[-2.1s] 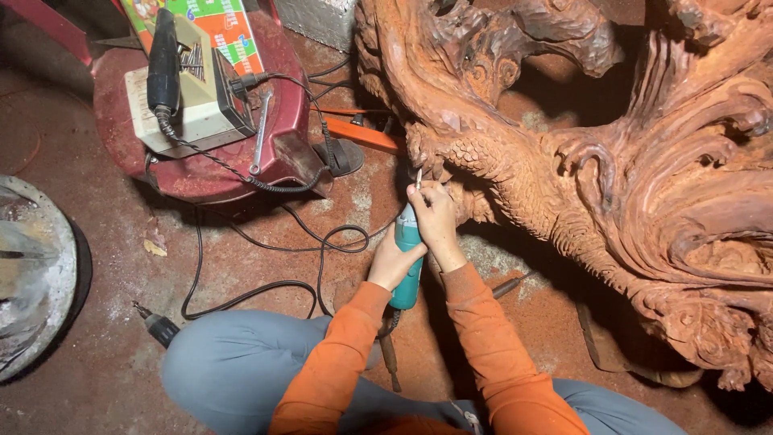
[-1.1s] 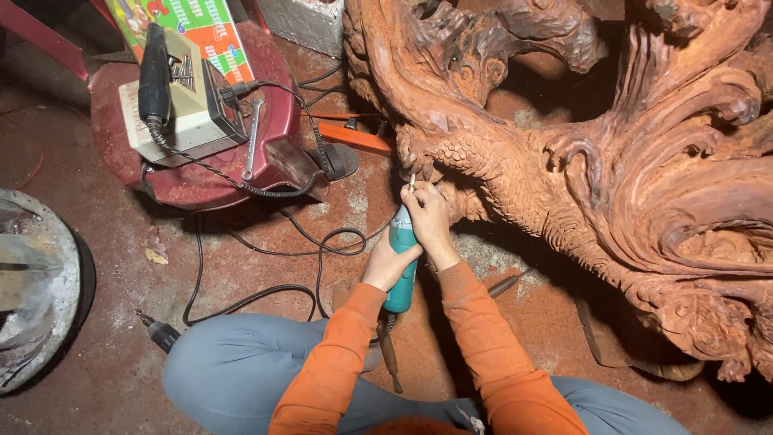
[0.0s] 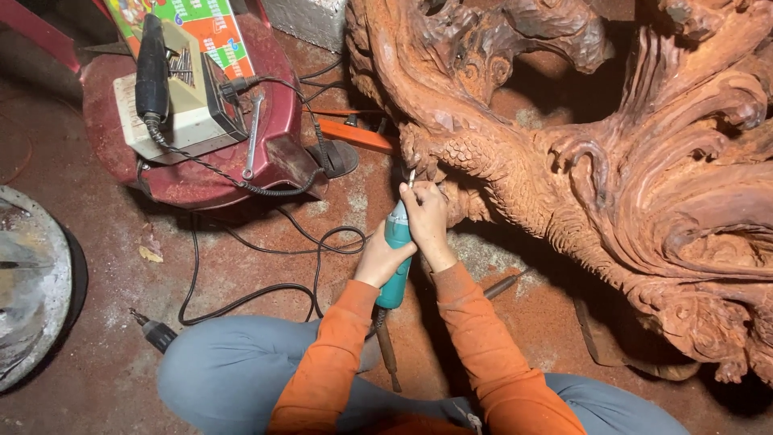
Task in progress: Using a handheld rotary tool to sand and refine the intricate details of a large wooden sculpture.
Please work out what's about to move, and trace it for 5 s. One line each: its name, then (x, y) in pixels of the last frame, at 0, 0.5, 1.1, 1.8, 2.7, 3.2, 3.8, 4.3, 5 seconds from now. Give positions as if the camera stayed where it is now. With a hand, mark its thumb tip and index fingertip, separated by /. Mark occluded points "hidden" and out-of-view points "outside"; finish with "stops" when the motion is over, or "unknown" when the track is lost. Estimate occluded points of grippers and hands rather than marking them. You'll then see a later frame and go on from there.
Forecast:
teal rotary tool: (396, 250) (400, 251) (408, 245) (402, 244) (396, 238) (389, 233) stops
left hand: (419, 246)/(405, 228) (422, 249)/(406, 230) (429, 249)/(414, 227) (424, 244)/(410, 225) (418, 242)/(398, 219) (408, 241)/(388, 217) stops

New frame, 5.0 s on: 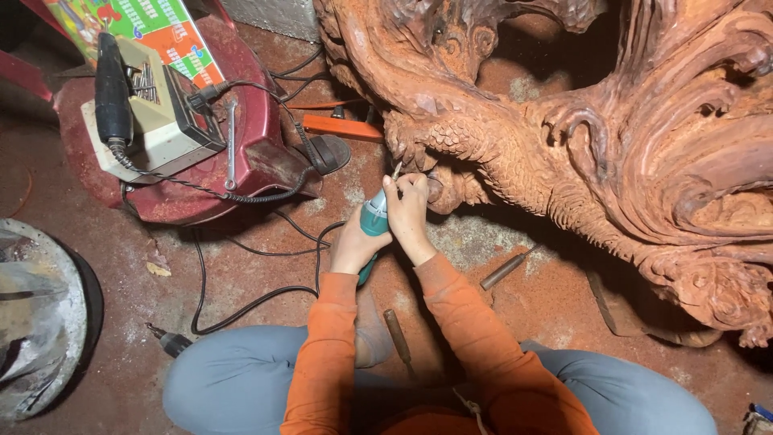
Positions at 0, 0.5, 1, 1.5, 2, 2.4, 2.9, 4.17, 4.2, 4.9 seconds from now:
teal rotary tool: (373, 227) (378, 230) (379, 228) (381, 228) (382, 226) (384, 228) (391, 229) (394, 236) (394, 236) (384, 234)
left hand: (395, 235)/(374, 212) (406, 232)/(381, 208) (403, 230)/(385, 208) (396, 237)/(382, 216) (404, 230)/(385, 208) (409, 231)/(388, 210) (415, 233)/(396, 217) (416, 232)/(400, 212) (415, 231)/(401, 212) (410, 230)/(390, 206)

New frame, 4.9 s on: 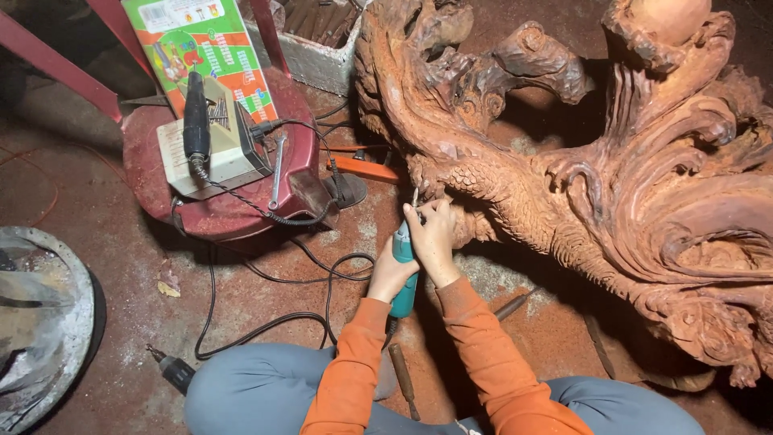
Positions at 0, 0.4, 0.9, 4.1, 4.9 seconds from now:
teal rotary tool: (403, 260) (404, 258) (395, 240) (383, 228) (367, 211)
left hand: (428, 257)/(408, 237) (432, 255)/(408, 235) (417, 250)/(396, 224) (401, 239)/(391, 218) (383, 223)/(370, 202)
right hand: (405, 207)/(414, 217) (405, 204)/(411, 213) (414, 191)/(408, 204) outside outside

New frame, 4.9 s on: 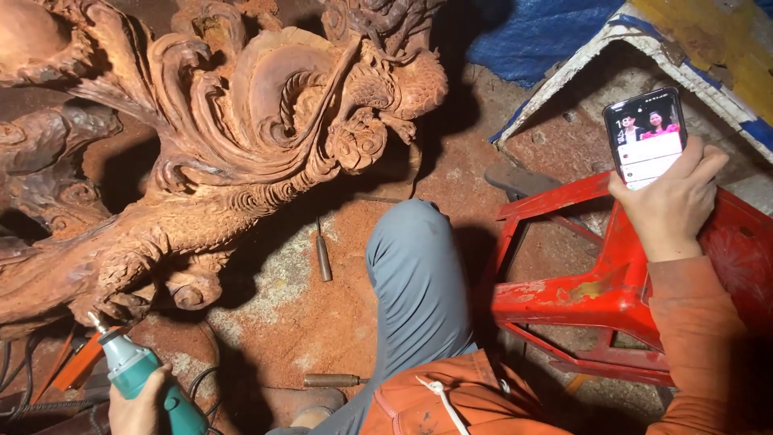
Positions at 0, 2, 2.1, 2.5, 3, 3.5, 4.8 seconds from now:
teal rotary tool: (145, 384) (194, 372) (195, 376) (208, 396) (217, 383) (224, 371) (230, 360)
left hand: (165, 371)/(143, 374) (210, 353)/(194, 356) (207, 356)/(193, 358) (212, 374)/(206, 373) (220, 357)/(213, 356) (226, 347)/(224, 350) (235, 362)/(184, 360)

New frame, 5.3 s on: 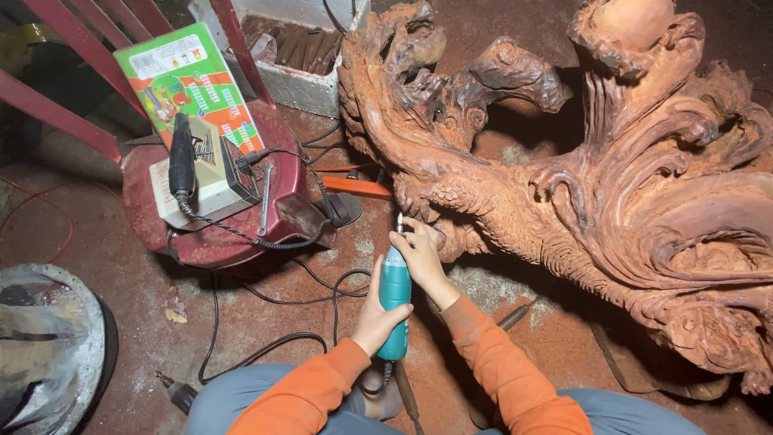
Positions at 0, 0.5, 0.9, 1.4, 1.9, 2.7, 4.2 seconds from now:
teal rotary tool: (395, 295) (395, 292) (393, 289) (394, 289) (394, 289) (393, 289) (402, 275)
left hand: (406, 310)/(380, 256) (416, 300)/(384, 249) (416, 298)/(383, 248) (416, 298)/(384, 248) (418, 298)/(386, 247) (417, 299)/(385, 250) (425, 280)/(393, 231)
right hand: (393, 238)/(395, 253) (392, 230)/(398, 250) (391, 228)/(396, 249) (391, 228)/(396, 248) (392, 228)/(395, 248) (391, 231)/(393, 247) (403, 217)/(393, 222)

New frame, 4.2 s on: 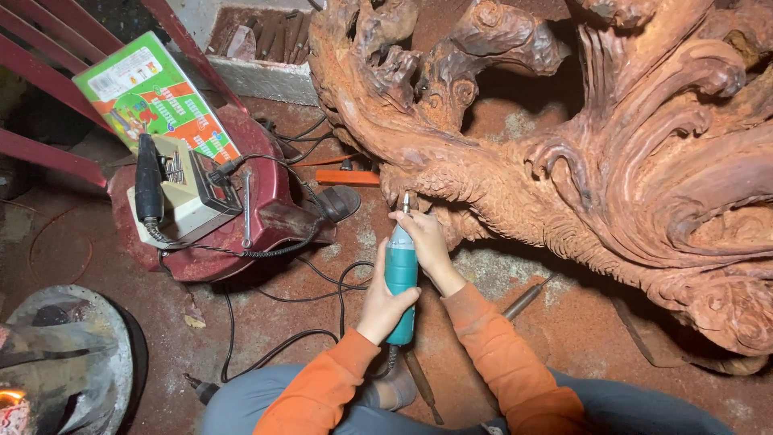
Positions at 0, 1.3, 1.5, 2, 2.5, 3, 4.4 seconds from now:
teal rotary tool: (401, 277) (447, 265) (447, 265) (449, 266) (450, 270) (444, 270) (419, 276)
left hand: (424, 283)/(388, 231) (465, 259)/(425, 237) (466, 261)/(427, 238) (466, 263)/(428, 240) (470, 270)/(430, 243) (464, 271)/(423, 244) (444, 284)/(407, 243)
right hand: (399, 213)/(389, 218) (409, 206)/(421, 225) (411, 207)/(422, 227) (413, 212)/(425, 227) (418, 212)/(429, 227) (416, 212)/(424, 227) (408, 217)/(417, 235)

